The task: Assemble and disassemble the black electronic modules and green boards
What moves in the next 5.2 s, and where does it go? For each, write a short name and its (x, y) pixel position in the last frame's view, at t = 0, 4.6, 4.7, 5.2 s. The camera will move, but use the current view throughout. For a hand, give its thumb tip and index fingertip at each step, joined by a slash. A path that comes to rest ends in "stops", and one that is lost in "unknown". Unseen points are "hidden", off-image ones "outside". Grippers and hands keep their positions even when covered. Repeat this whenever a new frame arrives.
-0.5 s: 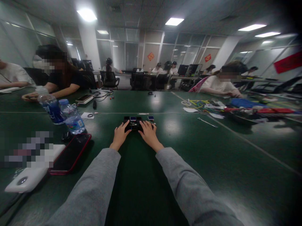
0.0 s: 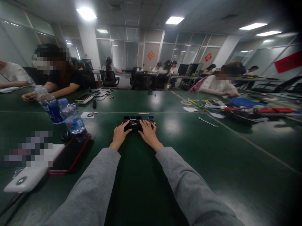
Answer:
black electronic module: (127, 122) (126, 122) (125, 122) (120, 122)
green board with small screen: (151, 119) (145, 122) stops
left hand: (131, 129)/(129, 121) (129, 129)/(127, 120) (128, 129)/(126, 120) (124, 128)/(121, 119)
right hand: (141, 130)/(140, 121) (148, 124)/(146, 119) stops

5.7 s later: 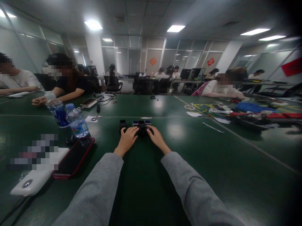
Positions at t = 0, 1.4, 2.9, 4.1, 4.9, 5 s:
left hand: (136, 136)/(140, 129) (126, 129)/(123, 124) (127, 127)/(128, 123) (120, 129)/(119, 126) stops

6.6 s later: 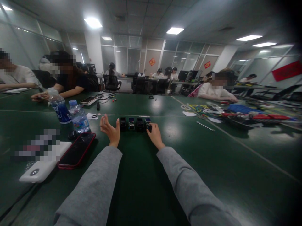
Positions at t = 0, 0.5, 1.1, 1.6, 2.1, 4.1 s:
green board with small screen: (148, 123) (148, 123) (148, 123) (149, 124) (147, 124) (293, 204)
left hand: (118, 121)/(104, 116) (118, 121)/(109, 115) (111, 122)/(114, 127) (111, 122)/(114, 128) (112, 122)/(115, 128) (114, 123)/(117, 129)

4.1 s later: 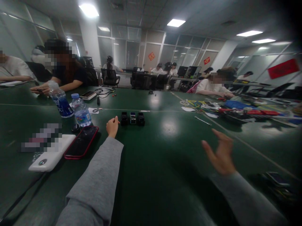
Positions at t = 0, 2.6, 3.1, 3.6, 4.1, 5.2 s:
black electronic module: (141, 119) (216, 159) (148, 118) stops
left hand: (116, 117)/(119, 123) (117, 117)/(119, 123) (117, 116)/(119, 123) (119, 114)/(115, 108) (119, 115)/(107, 108) (118, 114)/(102, 109)

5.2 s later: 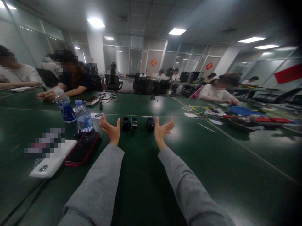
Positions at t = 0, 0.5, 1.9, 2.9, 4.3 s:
left hand: (119, 120)/(104, 116) (121, 121)/(116, 116) (118, 121)/(116, 117) (121, 122)/(117, 115) (124, 123)/(119, 116)
right hand: (159, 118)/(172, 117) (147, 122)/(157, 117) (135, 131)/(135, 126) (150, 126)/(153, 123) (133, 131)/(135, 124)

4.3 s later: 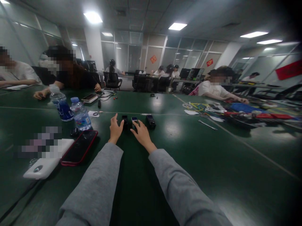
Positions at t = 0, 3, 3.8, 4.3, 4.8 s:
black electronic module: (125, 122) (131, 129) (195, 164) (211, 171) (229, 179)
green board with small screen: (135, 122) outside outside hidden hidden
left hand: (123, 122)/(117, 114) (129, 124)/(127, 119) (129, 127)/(129, 124) stops
right hand: (132, 130)/(133, 122) (224, 162)/(242, 144) (199, 172)/(197, 157) unknown

